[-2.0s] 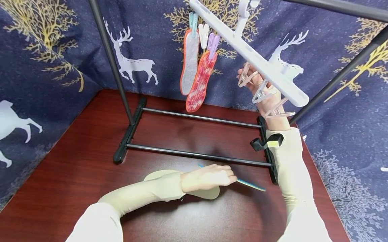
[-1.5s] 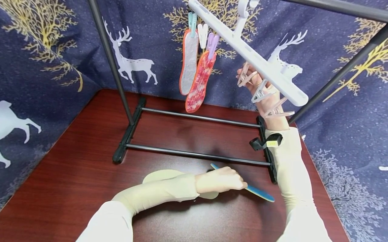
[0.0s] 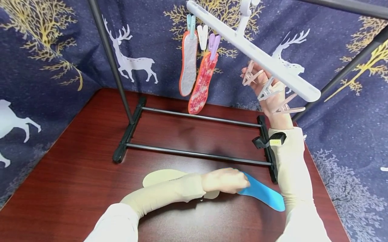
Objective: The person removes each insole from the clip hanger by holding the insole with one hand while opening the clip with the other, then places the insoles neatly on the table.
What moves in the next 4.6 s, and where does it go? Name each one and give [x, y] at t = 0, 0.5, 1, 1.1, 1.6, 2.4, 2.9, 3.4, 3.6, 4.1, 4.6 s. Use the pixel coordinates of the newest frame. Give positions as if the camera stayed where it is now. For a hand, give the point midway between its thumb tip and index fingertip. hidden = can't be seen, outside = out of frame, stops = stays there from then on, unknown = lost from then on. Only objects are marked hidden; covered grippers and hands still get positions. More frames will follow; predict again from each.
red patterned insole: [202, 83] [202, 83] [202, 83] [202, 83] [202, 83] [202, 83] [202, 83] [202, 83] [202, 83] [207, 100] [208, 101]
white clip hanger: [246, 46] [246, 46] [247, 46] [247, 46] [248, 45] [248, 46] [252, 46] [256, 45] stops
purple clip: [213, 46] [213, 46] [213, 46] [213, 46] [213, 46] [210, 53] [211, 52] [214, 53] stops
left hand: [240, 189] [231, 155] [216, 128] [214, 125] [200, 91] [212, 49] [216, 49] [217, 51] [218, 52] [218, 55] [220, 52]
right hand: [253, 67] [258, 67] [261, 67] [261, 67] [265, 66] [266, 66] [268, 66] [234, 80] [217, 88] [210, 96] [211, 100]

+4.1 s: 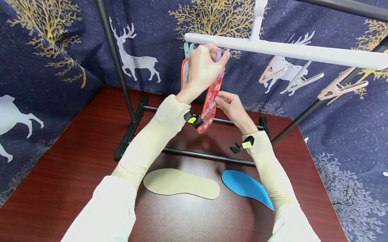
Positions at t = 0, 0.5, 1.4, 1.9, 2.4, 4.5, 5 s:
red patterned insole: [212, 99] [213, 101] [233, 116] [243, 126] [259, 138] [296, 157] [290, 162]
purple clip: [221, 54] [222, 54] [219, 53] [217, 54] [215, 53] [212, 55] [213, 56]
left hand: [223, 56] [225, 52] [222, 50] [219, 51] [217, 51] [215, 53] [216, 55]
right hand: [213, 96] [214, 100] [233, 112] [242, 118] [258, 128] [301, 146] [294, 150]

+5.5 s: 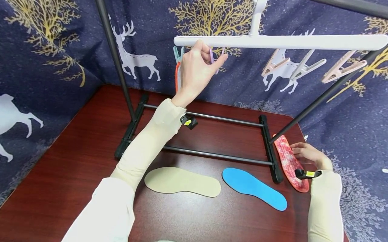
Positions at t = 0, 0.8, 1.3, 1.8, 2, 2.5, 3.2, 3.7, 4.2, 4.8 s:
gray insole with orange edge: [178, 81] [178, 81] [178, 81] [178, 81] [178, 81] [178, 81] [178, 81] [187, 91] [180, 91] [183, 109]
white clip hanger: [261, 42] [262, 42] [263, 42] [263, 42] [264, 41] [266, 41] [270, 43] [270, 43] [262, 41] [262, 39]
purple clip: [216, 56] [217, 58] [219, 60] [219, 60] [220, 61] [222, 64] [230, 68] [231, 69] [223, 65] [223, 65]
teal clip: [179, 55] [179, 55] [179, 55] [179, 55] [179, 55] [179, 55] [179, 55] [179, 55] [179, 55] [175, 68]
left hand: [218, 54] [218, 56] [219, 56] [219, 56] [219, 57] [223, 60] [227, 64] [228, 64] [221, 60] [175, 69]
right hand: [291, 150] [290, 145] [272, 142] [256, 137] [248, 133] [231, 127] [197, 103] [187, 99] [188, 100] [182, 99]

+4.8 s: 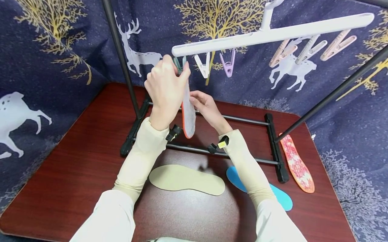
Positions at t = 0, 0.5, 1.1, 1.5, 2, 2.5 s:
gray insole with orange edge: [188, 108] [190, 106] [194, 109] [205, 113] [234, 117] [265, 128]
white clip hanger: [269, 36] [272, 36] [269, 38] [269, 38] [266, 38] [257, 37]
teal clip: [180, 65] [184, 65] [184, 61] [181, 59] [174, 56] [171, 50]
left hand: [180, 66] [183, 60] [182, 56] [180, 54] [173, 50] [170, 43]
right hand: [187, 97] [188, 97] [194, 103] [204, 105] [233, 106] [264, 115]

